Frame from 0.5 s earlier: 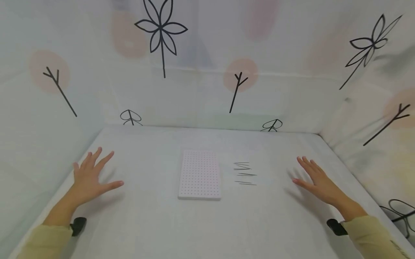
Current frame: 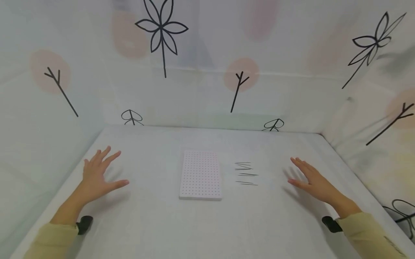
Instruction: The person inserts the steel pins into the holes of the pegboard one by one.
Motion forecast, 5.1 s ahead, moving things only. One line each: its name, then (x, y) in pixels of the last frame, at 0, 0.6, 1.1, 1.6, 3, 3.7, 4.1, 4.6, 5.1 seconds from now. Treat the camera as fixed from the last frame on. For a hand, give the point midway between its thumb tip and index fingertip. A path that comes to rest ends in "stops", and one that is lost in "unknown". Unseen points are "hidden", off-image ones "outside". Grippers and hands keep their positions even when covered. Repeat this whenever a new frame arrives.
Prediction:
left hand: (129, 167) (138, 169) (146, 172) (155, 173) (177, 184) (185, 191) stops
right hand: (298, 170) (290, 171) (285, 169) (279, 167) (266, 163) (258, 161) (254, 160) (253, 161) (251, 162)

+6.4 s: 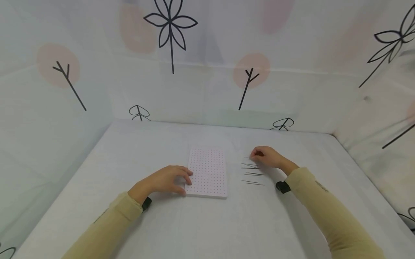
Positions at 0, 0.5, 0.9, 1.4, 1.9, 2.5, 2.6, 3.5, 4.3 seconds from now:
thin steel pin: (250, 158) (251, 156) (246, 155) (237, 155) (230, 153) (224, 151) (223, 151) (215, 151) (214, 152)
right hand: (259, 158) (258, 155) (252, 154) (244, 154) (238, 152) (231, 150) (230, 150) (222, 151) (221, 153)

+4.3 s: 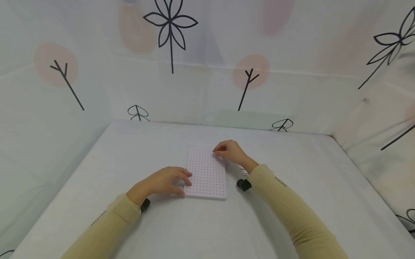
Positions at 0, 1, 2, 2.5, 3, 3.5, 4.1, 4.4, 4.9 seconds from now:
right hand: (220, 154) (225, 153) (237, 155) (243, 158) (250, 161) (256, 164) stops

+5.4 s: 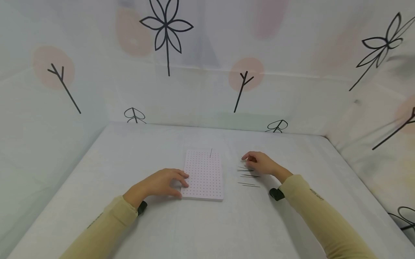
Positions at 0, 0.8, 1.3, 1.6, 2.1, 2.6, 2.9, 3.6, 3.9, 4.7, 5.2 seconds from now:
thin steel pin: (244, 163) (238, 159) (232, 158) (228, 157) (222, 156) (217, 154) stops
right hand: (251, 162) (243, 159) (238, 157) (234, 156) (228, 156) (223, 154) (222, 154) (220, 151) (220, 152) (219, 155) (225, 156)

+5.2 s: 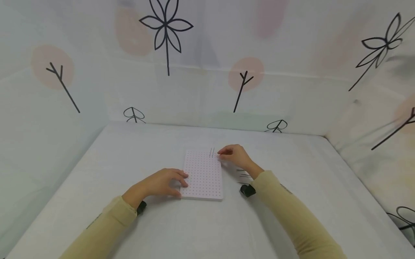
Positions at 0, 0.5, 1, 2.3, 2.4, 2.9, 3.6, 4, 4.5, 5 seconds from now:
thin steel pin: (245, 169) (245, 169) (245, 169) (245, 169) (245, 169) (245, 169) (245, 170) (244, 166) (238, 162) (233, 161)
right hand: (225, 156) (229, 156) (236, 158) (251, 166) (251, 167) (251, 171) (251, 170) (251, 166) (245, 162) (240, 161)

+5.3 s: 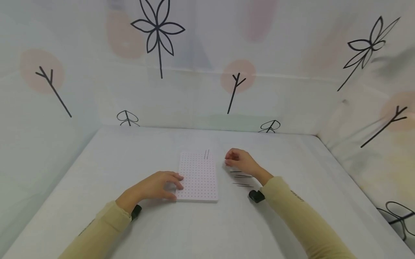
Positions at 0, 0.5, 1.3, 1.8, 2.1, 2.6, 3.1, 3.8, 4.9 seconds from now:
thin steel pin: (225, 161) (219, 160) (211, 158) (207, 158) stops
right hand: (231, 161) (226, 159) (218, 157) (215, 157) (213, 157) (212, 158) (213, 159) (223, 160) (238, 165)

